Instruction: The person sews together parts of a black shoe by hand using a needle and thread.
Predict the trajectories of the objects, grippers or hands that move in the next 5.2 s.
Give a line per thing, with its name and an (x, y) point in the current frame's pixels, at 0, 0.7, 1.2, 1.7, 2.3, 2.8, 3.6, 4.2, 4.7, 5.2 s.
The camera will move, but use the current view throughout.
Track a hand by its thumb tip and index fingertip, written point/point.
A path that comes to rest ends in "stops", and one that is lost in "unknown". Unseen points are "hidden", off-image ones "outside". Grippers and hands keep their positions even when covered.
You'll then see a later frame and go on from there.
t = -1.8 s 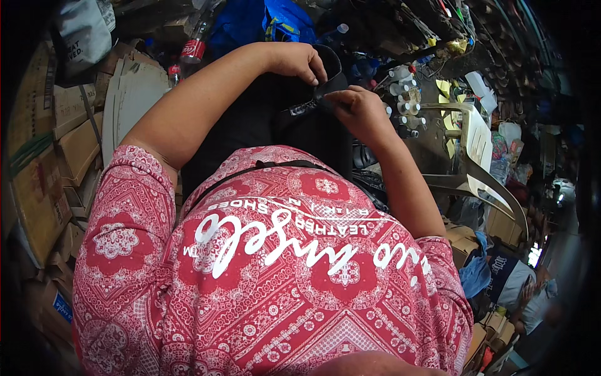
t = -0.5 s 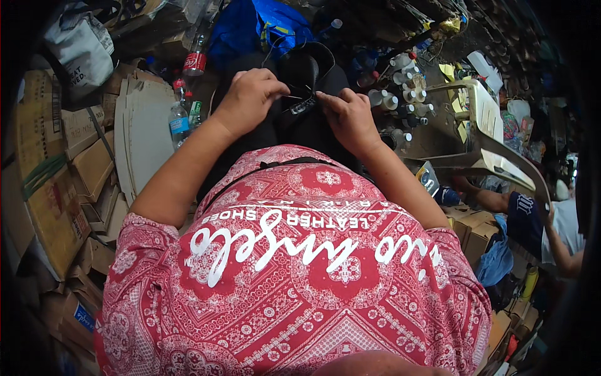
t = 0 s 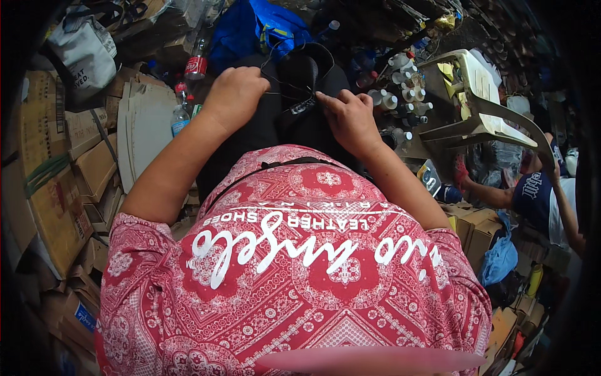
black thread with needles: (280, 92) (308, 92) (306, 95) (308, 92) (308, 91) (310, 89) (311, 94) (323, 94) (333, 100) (314, 90)
left hand: (260, 90)/(264, 91) (287, 91)/(295, 89) (283, 93)/(294, 91) (290, 88)/(299, 88) (289, 95)/(298, 89) (290, 86)/(298, 81) (304, 94)/(304, 87) (295, 91)/(297, 87) (303, 91)/(303, 90) (300, 93)/(298, 88)
right hand: (328, 110)/(318, 96) (336, 98)/(321, 91) (335, 100)/(320, 95) (331, 96)/(317, 90) (333, 100)/(321, 88) (329, 96)/(318, 85) (318, 95)/(318, 90) (335, 108)/(337, 100) (362, 93)/(365, 88) (336, 94)/(330, 91)

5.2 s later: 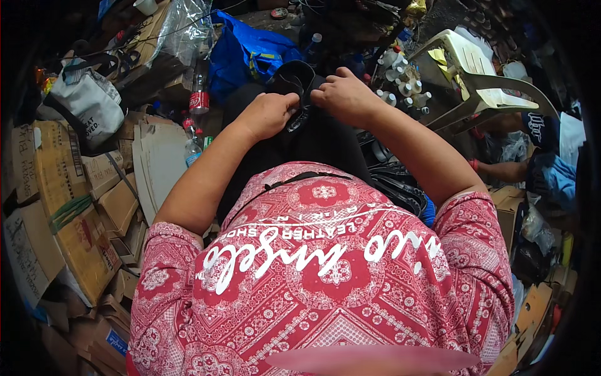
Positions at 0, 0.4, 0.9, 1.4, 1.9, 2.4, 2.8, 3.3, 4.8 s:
black leather shoe upper: (298, 94) (297, 95) (293, 107) (293, 107) (293, 107) (293, 107) (293, 107) (303, 110) (307, 107)
black thread with needles: (306, 105) (296, 111) (300, 74) (279, 109) (301, 105) (291, 113) (327, 107) (316, 113) (299, 115)
left hand: (294, 110)/(292, 106) (269, 115)/(274, 112) (267, 67)/(278, 75) (80, 144)/(76, 130) (271, 108)/(277, 98) (210, 126)/(208, 129) (285, 103)/(292, 80) (308, 113)/(309, 104) (295, 119)/(295, 101)
right hand: (328, 105)/(322, 103) (335, 102)/(324, 99) (307, 63)/(301, 70) (428, 123)/(429, 121) (335, 120)/(332, 104) (362, 111)/(369, 117) (360, 101)/(348, 91) (328, 113)/(323, 109) (323, 107)/(323, 108)

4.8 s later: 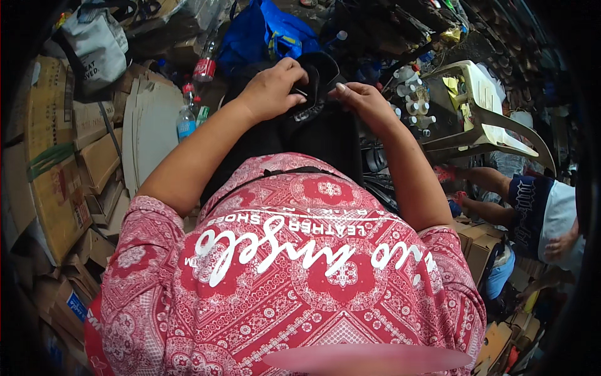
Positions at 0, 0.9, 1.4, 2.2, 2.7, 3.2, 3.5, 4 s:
black leather shoe upper: (315, 89) (305, 89) (305, 89) (344, 102) (361, 113) (364, 116) stops
black thread with needles: (304, 95) (299, 101) (306, 107) (337, 116) (279, 94) (281, 95) (284, 99) (308, 126)
left hand: (299, 98)/(304, 81) (251, 41)/(244, 57) (175, 75)/(173, 67) (321, 127)/(324, 118) (198, 100)/(218, 75) (204, 94)/(227, 83) (182, 92)/(204, 79) outside
right hand: (329, 93)/(328, 96) (358, 135)/(368, 139) (405, 163)/(409, 145) (350, 105)/(359, 114) (384, 116)/(388, 128) (389, 121)/(393, 132) stops

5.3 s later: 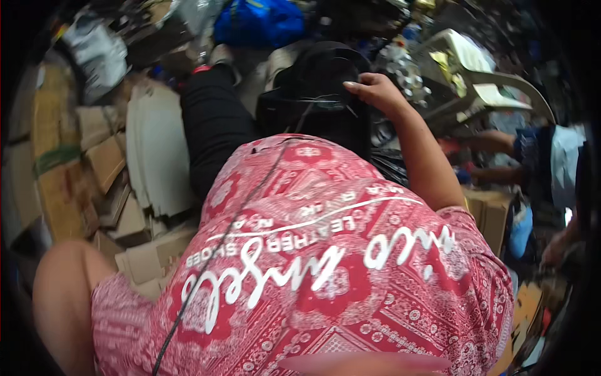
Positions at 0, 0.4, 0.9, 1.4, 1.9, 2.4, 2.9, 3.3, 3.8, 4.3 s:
black leather shoe upper: (319, 86) (322, 75) (332, 88) (338, 121) (348, 143) (350, 142) (351, 143) (349, 144) (352, 147) (354, 149)
black thread with needles: (272, 169) (215, 117) stops
large Coca-Cola bottle: (199, 59) (199, 59) (199, 59) (199, 59) (196, 58) (168, 49) (182, 60) (183, 71) (192, 73) (187, 72)
left hand: (296, 346)/(365, 308) (300, 73)/(294, 38) (207, 123)/(207, 122) (232, 123)/(227, 113) (233, 123)/(237, 114) (196, 85)/(193, 73) (188, 62)/(184, 47) (174, 74)/(157, 67) (206, 77)/(182, 71) (197, 76)/(168, 70)
right hand: (345, 85)/(357, 95) (332, 71)/(346, 79) (354, 81)/(365, 90) (362, 110)/(372, 122) (377, 137)/(378, 144) (378, 132)/(377, 138) (380, 133)/(380, 142) (379, 133)/(380, 142) (383, 135)/(389, 150) (384, 137)/(390, 151)

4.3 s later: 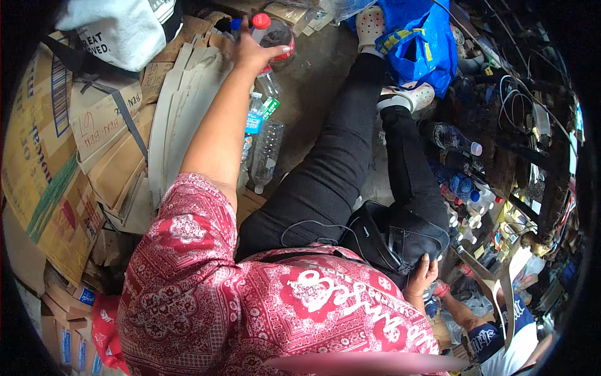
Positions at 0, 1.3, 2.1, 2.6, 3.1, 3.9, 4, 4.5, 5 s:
small Coca-Cola bottle: (268, 80) (290, 110) (251, 71) (248, 58) (250, 50) stops
water bottle with blue label: (253, 122) (253, 122) (253, 122) (253, 122) (260, 131) (255, 76) (256, 76) stops
left hand: (285, 50)/(246, 19) (271, 101)/(274, 92) (250, 75)/(245, 63) (249, 68)/(239, 54) (260, 109)/(260, 99) (247, 70)/(241, 56) (248, 71)/(242, 55) (249, 70)/(244, 53) (255, 120)/(239, 104)

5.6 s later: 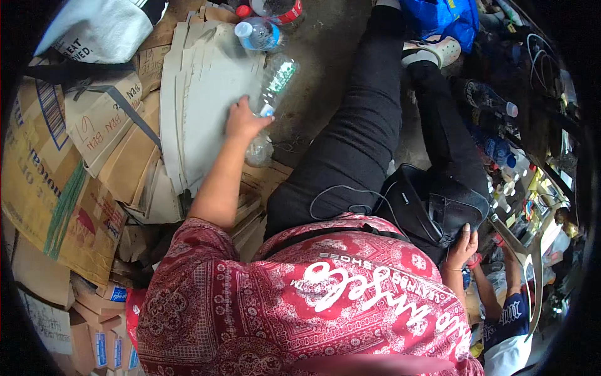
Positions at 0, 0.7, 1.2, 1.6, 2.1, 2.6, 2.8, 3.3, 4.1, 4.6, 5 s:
black leather shoe upper: (434, 207) (434, 205) (433, 203) (434, 202) (435, 199) (436, 196) (436, 195) (435, 192) (437, 165) (451, 152) (446, 162)
clear ribbed plastic bottle: (275, 86) (278, 73) (264, 65) (263, 67) (265, 72) (268, 71) (271, 64) (271, 64) (260, 61) stops
left hand: (270, 119)/(244, 97) (260, 86)/(239, 59) (250, 71)/(230, 50) (248, 64)/(234, 50) (257, 70)/(241, 49) (261, 74)/(247, 61) (259, 61)/(242, 54) (265, 65)/(244, 48) (298, 64)/(288, 42) (420, 178)/(445, 164) (416, 184)/(424, 176)
right hand: (467, 223)/(461, 234) (465, 224)/(459, 234) (465, 222)/(458, 231) (467, 220)/(461, 232) (468, 217)/(463, 228) (470, 214)/(464, 223) (470, 213)/(464, 224) (470, 210)/(465, 222) (463, 174)/(461, 190) (461, 166)/(453, 171) (451, 164)/(447, 170)

